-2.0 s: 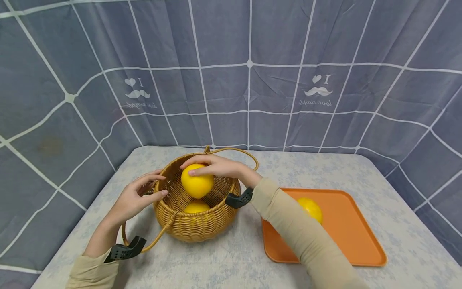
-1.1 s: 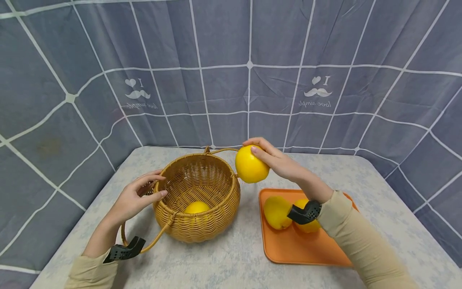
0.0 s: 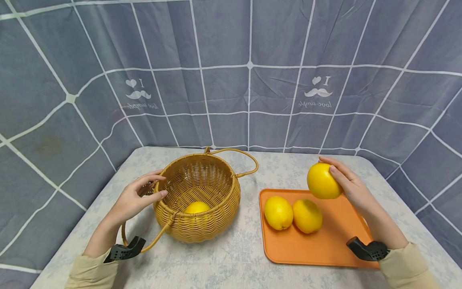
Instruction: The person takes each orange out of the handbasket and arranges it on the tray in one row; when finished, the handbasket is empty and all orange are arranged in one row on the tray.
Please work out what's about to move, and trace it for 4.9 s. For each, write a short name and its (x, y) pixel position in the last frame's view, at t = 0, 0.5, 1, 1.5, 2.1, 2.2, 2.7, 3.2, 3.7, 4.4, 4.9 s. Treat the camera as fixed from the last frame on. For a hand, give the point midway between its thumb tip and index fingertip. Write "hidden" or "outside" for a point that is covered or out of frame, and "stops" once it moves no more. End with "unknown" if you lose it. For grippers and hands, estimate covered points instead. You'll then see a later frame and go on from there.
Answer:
yellow-orange citrus fruit: (325, 181) (340, 196) (342, 204) (336, 211) stops
right hand: (323, 163) (338, 180) (340, 188) (333, 196) (329, 198) (328, 199) (326, 201) (327, 201) (327, 201) (319, 172) (287, 149)

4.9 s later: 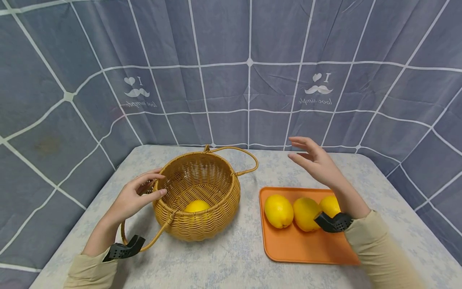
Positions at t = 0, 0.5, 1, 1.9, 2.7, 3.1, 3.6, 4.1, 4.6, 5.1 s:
right hand: (287, 147) (231, 145) (189, 158) (174, 178) (182, 200) (188, 206) (184, 204) (186, 205) (186, 206) (187, 201)

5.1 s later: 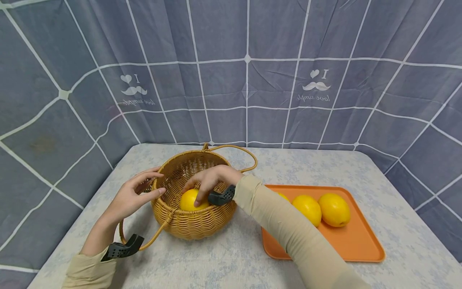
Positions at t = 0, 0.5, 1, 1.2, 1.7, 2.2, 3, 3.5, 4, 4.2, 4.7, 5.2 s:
yellow-orange citrus fruit: (193, 202) (192, 198) (189, 183) (191, 177) (221, 159) (270, 155) (339, 172) (359, 188) (364, 199) (364, 202) (361, 207) hidden
right hand: (185, 199) (184, 193) (184, 178) (188, 171) (221, 155) (269, 152) (337, 167) (355, 182) (363, 192) (363, 194) (359, 200) unknown

